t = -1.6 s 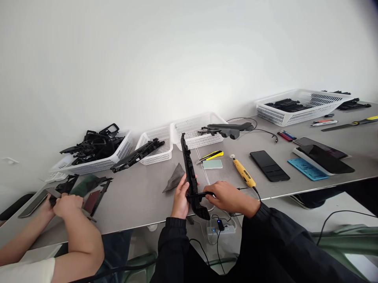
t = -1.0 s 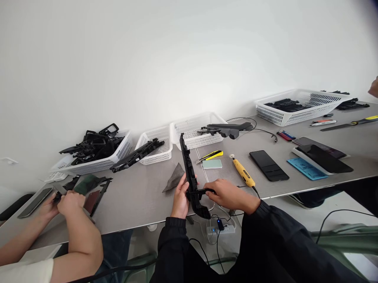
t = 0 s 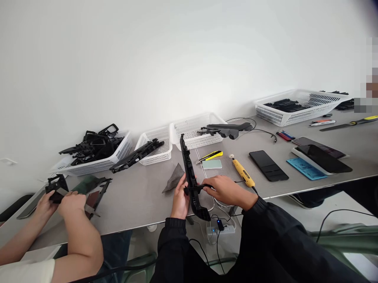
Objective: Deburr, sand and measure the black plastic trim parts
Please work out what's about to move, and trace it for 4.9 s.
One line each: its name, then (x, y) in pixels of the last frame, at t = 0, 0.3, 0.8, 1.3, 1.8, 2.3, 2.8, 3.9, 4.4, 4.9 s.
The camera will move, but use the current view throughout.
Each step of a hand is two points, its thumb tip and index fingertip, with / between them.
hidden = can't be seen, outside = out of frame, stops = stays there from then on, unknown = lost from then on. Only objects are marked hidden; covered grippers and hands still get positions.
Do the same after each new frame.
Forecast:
long black plastic trim part: (190, 179) (191, 180) (192, 179) (192, 181) (192, 181) (194, 181) (194, 182) (192, 193) (195, 195) (195, 195)
black caliper: (203, 186) (204, 186) (208, 172) (206, 170) (205, 170) (208, 162) stops
left hand: (188, 181)/(187, 171) (188, 181)/(188, 171) (189, 181)/(188, 172) (190, 182)/(192, 175) (191, 182)/(191, 175) (191, 184)/(192, 175) (192, 185)/(192, 176) (193, 183)/(193, 176) (199, 186)/(198, 178) (199, 185)/(198, 177)
right hand: (205, 187)/(205, 189) (205, 187)/(204, 189) (208, 174)/(209, 178) (205, 172)/(208, 176) (205, 171)/(207, 176) (207, 164)/(206, 166) (206, 164)/(206, 165) (206, 163)/(203, 163) (206, 162)/(207, 163) (210, 163)/(208, 165)

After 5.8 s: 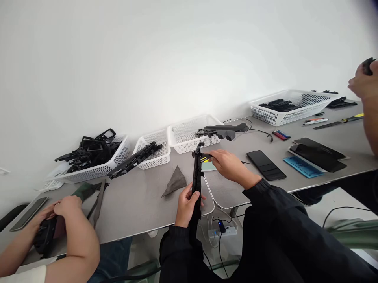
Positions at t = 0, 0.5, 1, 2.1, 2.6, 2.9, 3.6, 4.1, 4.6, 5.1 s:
black caliper: (211, 156) (210, 175) (209, 180) (205, 165) stops
yellow and black utility knife: (207, 159) (207, 159) (207, 159) (205, 157) (208, 157) (209, 163) (209, 165) (207, 170) (207, 170) (210, 164)
left hand: (199, 190)/(199, 182) (190, 185)/(190, 183) (190, 186)/(188, 180) (189, 187)/(187, 181) (193, 184)/(196, 189) (193, 184)/(196, 185) (194, 185)/(196, 181) (195, 185)/(198, 183) stops
right hand: (212, 158)/(204, 154) (206, 171)/(207, 172) (204, 177)/(204, 177) (211, 157)/(205, 152) (211, 165)/(208, 159) (215, 173)/(213, 168) (215, 177)/(211, 173) (215, 181)/(210, 178) (215, 180)/(211, 177) (216, 176)/(213, 173)

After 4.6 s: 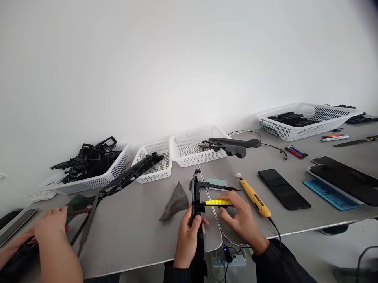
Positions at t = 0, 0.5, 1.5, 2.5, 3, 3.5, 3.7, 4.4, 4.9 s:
yellow and black utility knife: (218, 203) (221, 195) (224, 193) (224, 195) (228, 193) (226, 196) (222, 199) (222, 201) (226, 193)
left hand: (201, 212)/(203, 206) (202, 213)/(204, 203) (203, 215)/(198, 198) (202, 214)/(201, 200) (203, 215)/(201, 200) (203, 215)/(201, 199) (202, 215)/(201, 200) (202, 213)/(203, 203) (195, 209)/(196, 202)
right hand: (223, 205)/(218, 202) (224, 200)/(221, 196) (226, 198)/(223, 195) (227, 201)/(223, 197) (230, 196)/(227, 193) (228, 199)/(225, 196) (226, 202)/(222, 198) (225, 204)/(221, 201) (226, 197)/(225, 194)

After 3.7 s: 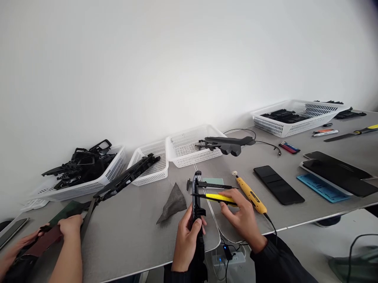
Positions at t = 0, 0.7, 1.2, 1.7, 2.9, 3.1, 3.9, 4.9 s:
long black plastic trim part: (198, 228) (197, 228) (192, 226) (189, 226) (194, 228) (195, 228) (194, 228) (197, 229)
yellow and black utility knife: (218, 198) (219, 201) (223, 192) (207, 231) (206, 240) (204, 240) (203, 242) (210, 238)
left hand: (200, 215)/(198, 200) (199, 214)/(200, 203) (192, 210)/(193, 203) (183, 211)/(185, 203) (190, 212)/(189, 201) (191, 211)/(190, 201) (190, 212)/(189, 201) (194, 213)/(191, 200)
right hand: (223, 201)/(218, 197) (222, 204)/(217, 201) (223, 196)/(222, 193) (208, 232)/(208, 221) (201, 247)/(202, 242) (201, 247)/(202, 242) (200, 247)/(201, 241) (206, 245)/(205, 237)

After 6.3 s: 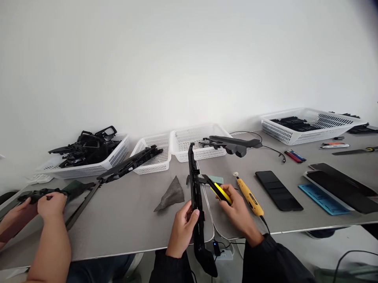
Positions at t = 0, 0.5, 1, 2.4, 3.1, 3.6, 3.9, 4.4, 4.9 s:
long black plastic trim part: (197, 206) (195, 215) (194, 214) (193, 214) (192, 213) (191, 214) (191, 214) (190, 208) (190, 204)
yellow and black utility knife: (219, 190) (218, 196) (218, 195) (216, 198) (219, 196) (219, 197) (219, 195) (213, 201) (213, 200)
left hand: (200, 208)/(202, 203) (196, 212)/(192, 193) (196, 212)/(193, 195) (194, 211)/(191, 194) (191, 211)/(188, 194) (191, 211)/(188, 194) (191, 210)/(188, 193) (190, 204)/(185, 190) (193, 211)/(194, 195)
right hand: (220, 198)/(217, 192) (217, 200)/(215, 196) (219, 197)/(218, 195) (218, 202)/(217, 199) (221, 201)/(220, 198) (221, 201)/(220, 198) (222, 200)/(220, 198) (217, 206)/(215, 204) (217, 205)/(215, 202)

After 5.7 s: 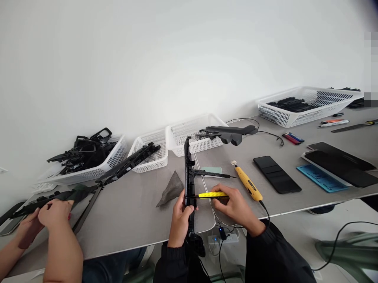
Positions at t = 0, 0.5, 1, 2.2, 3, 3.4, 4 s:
yellow and black utility knife: (211, 195) (211, 196) (212, 194) (216, 186) (216, 186) (213, 194) (215, 192)
right hand: (216, 199)/(213, 197) (216, 199)/(213, 197) (216, 196)/(213, 194) (218, 188)/(216, 187) (218, 189)/(216, 187) (217, 195)/(215, 196) (218, 193)/(216, 193)

